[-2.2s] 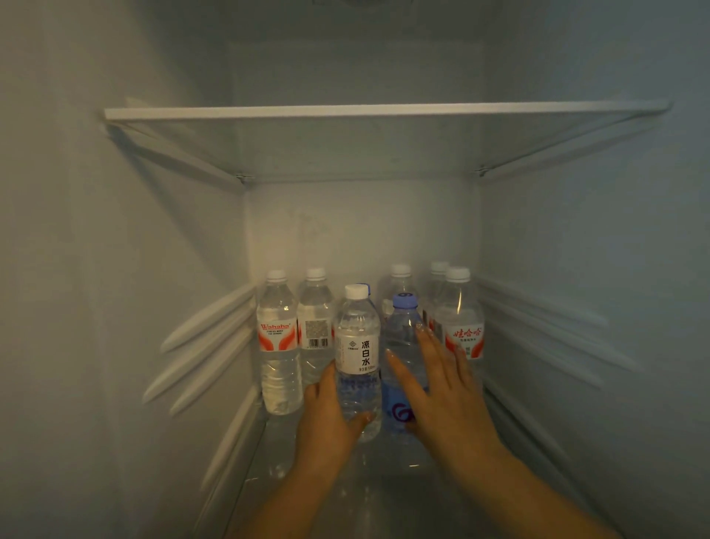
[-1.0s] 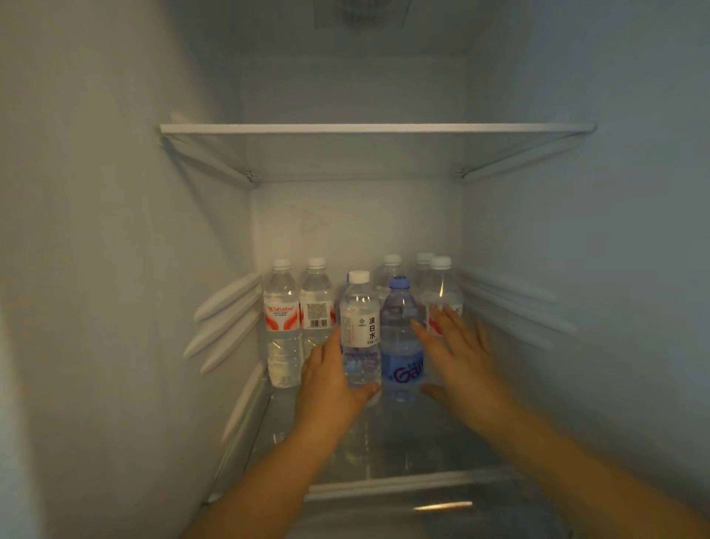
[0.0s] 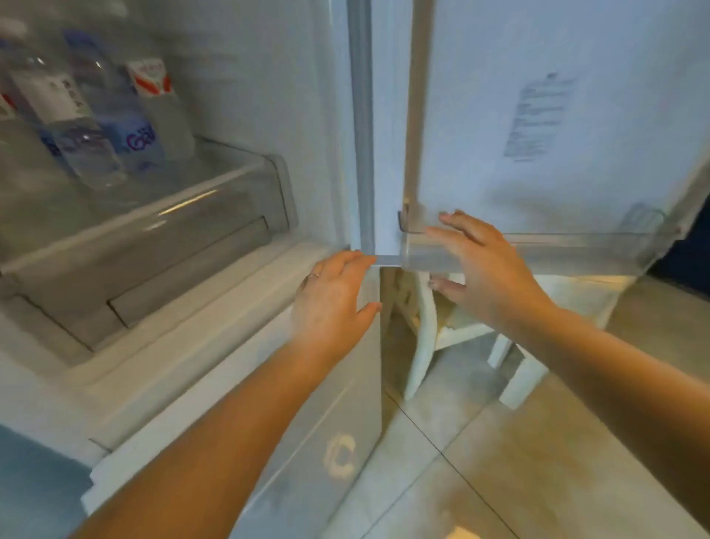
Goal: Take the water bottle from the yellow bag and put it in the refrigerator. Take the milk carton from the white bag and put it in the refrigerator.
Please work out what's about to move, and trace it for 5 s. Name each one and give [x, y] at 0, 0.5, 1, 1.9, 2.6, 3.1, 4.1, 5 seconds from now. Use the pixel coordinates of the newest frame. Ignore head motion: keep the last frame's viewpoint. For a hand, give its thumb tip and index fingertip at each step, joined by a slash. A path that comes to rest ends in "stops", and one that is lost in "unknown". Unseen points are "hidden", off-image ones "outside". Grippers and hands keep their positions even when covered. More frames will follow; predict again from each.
white plastic bag with orange print: hidden [622, 152] [622, 152] [622, 152] [622, 152] [622, 152] [629, 145] [590, 158]
left hand: [378, 300]/[372, 251] [672, 406]/[658, 352] outside outside [689, 156]/[673, 143] [665, 124]/[646, 118] [629, 108]/[620, 109] [578, 133]/[560, 115]
right hand: [427, 277]/[423, 219] outside outside outside [704, 167]/[692, 147] [659, 137]/[646, 121] [645, 122]/[635, 125] [576, 123]/[562, 100]

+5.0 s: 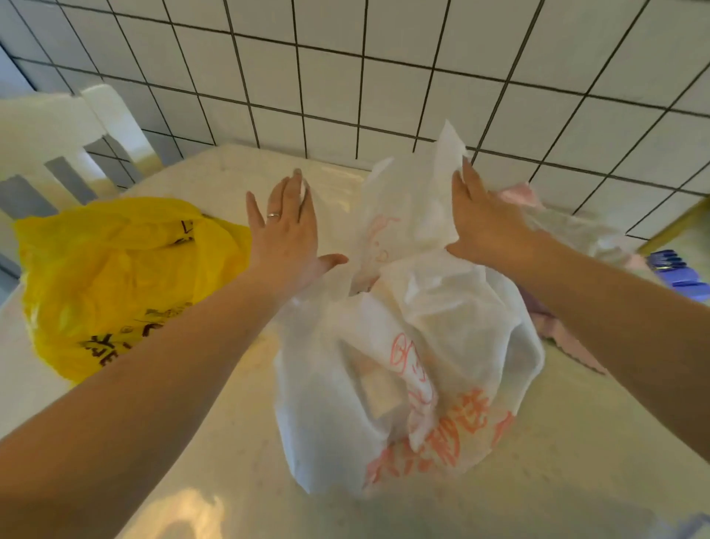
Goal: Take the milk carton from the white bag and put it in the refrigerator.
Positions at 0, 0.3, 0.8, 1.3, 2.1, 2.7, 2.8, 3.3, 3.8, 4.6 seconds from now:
white plastic bag with orange print: [405, 333] [404, 344] [408, 351] [396, 345] [402, 328] [408, 335] [406, 330] [408, 321] [403, 325] [424, 362]
left hand: [345, 255]/[302, 179] [329, 251]/[287, 215] [338, 221]/[335, 217] [401, 334]/[413, 314] outside/[478, 492] [425, 413]/[395, 385] [402, 403]/[380, 367] [347, 422]/[345, 382] [333, 391]/[342, 351] [327, 293]/[310, 262]
right hand: [446, 246]/[457, 170] [467, 236]/[459, 205] [436, 204]/[434, 200] [473, 265]/[449, 276] [550, 388]/[517, 398] [463, 386]/[429, 343] [428, 376]/[393, 323] [335, 365]/[312, 340] [349, 302]/[308, 273] [365, 267]/[354, 253]

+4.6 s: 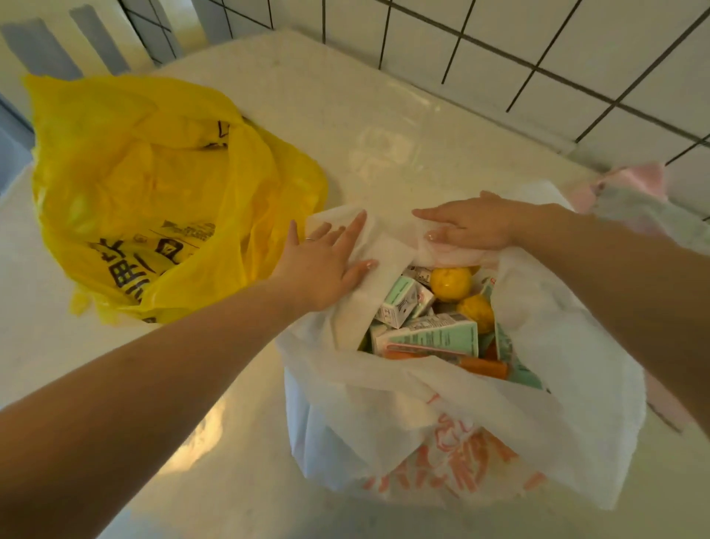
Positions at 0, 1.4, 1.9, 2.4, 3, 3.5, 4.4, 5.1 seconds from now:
white plastic bag with orange print: [460, 356] [452, 366] [450, 363] [450, 367] [443, 359] [457, 364] [468, 365] [454, 376]
left hand: [374, 258]/[361, 212] [597, 253]/[595, 240] [618, 295]/[607, 258] [630, 323]/[621, 258] [603, 387]/[620, 304] [514, 466]/[523, 426] [341, 537]/[372, 503] [335, 467]/[334, 357]
right hand: [428, 235]/[415, 211] [628, 273]/[612, 247] unknown

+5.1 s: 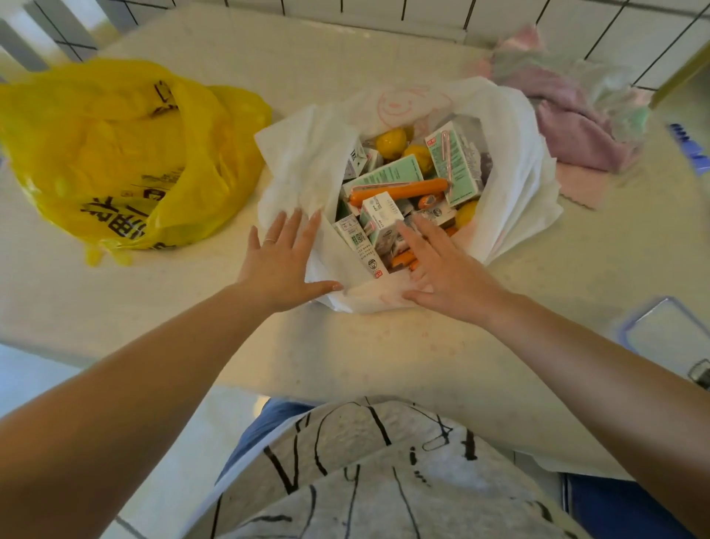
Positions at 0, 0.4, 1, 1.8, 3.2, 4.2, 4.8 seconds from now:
small white and green milk carton: [361, 247] [361, 247] [371, 257] [387, 233] [159, 372] hidden hidden
small white and green milk carton: [383, 220] [383, 220] [433, 212] [451, 266] [246, 309] hidden hidden
left hand: [341, 282]/[314, 205] [365, 253]/[366, 196] [361, 252]/[390, 245] [379, 251]/[379, 219] [204, 379]/[127, 323] unknown
right hand: [400, 292]/[398, 218] [381, 243]/[371, 189] [437, 230]/[440, 177] [439, 283]/[445, 229] [234, 345]/[207, 268] unknown

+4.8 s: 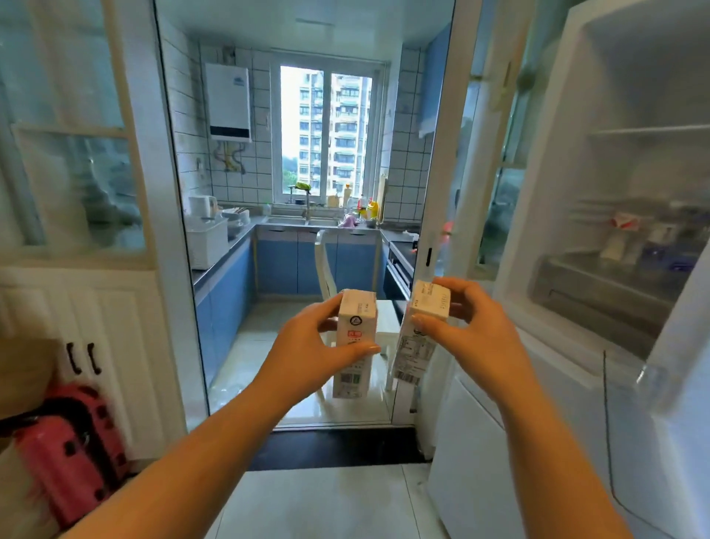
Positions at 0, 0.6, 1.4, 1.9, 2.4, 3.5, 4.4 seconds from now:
small white and green milk carton: [354, 342] [425, 236] [577, 231] [648, 247] [655, 253] [705, 263] [641, 243]
small white and green milk carton: [420, 331] [461, 244] [603, 241] [665, 250] [671, 255] outside [653, 245]
left hand: [377, 341]/[360, 285] [443, 250]/[442, 228] [595, 240]/[600, 220] [669, 256]/[675, 238] [667, 266]/[680, 249] [703, 280]/outside [584, 281]/[599, 264]
right hand: [411, 316]/[429, 278] [463, 241]/[477, 225] [607, 234]/[625, 221] [673, 245]/[693, 230] [678, 264]/[693, 248] outside [601, 289]/[634, 273]

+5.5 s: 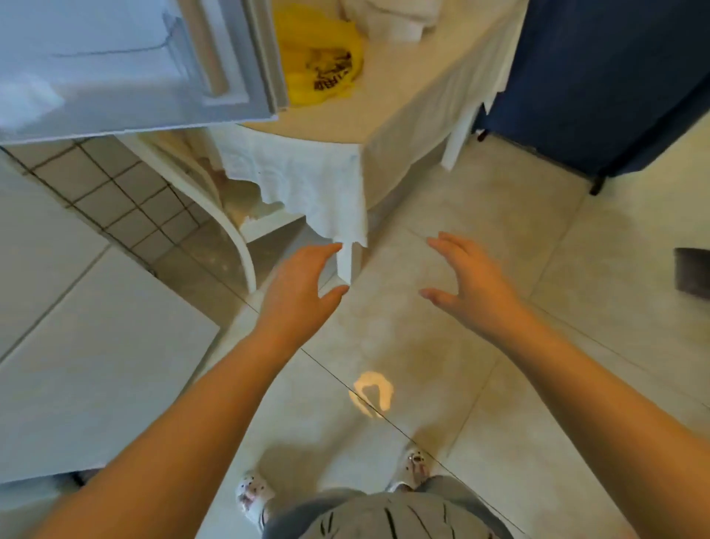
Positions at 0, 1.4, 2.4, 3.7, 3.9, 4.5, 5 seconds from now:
left hand: [349, 284]/[337, 240] [468, 21]/outside outside outside outside outside outside
right hand: [419, 291]/[428, 236] [512, 14]/outside outside outside outside outside outside

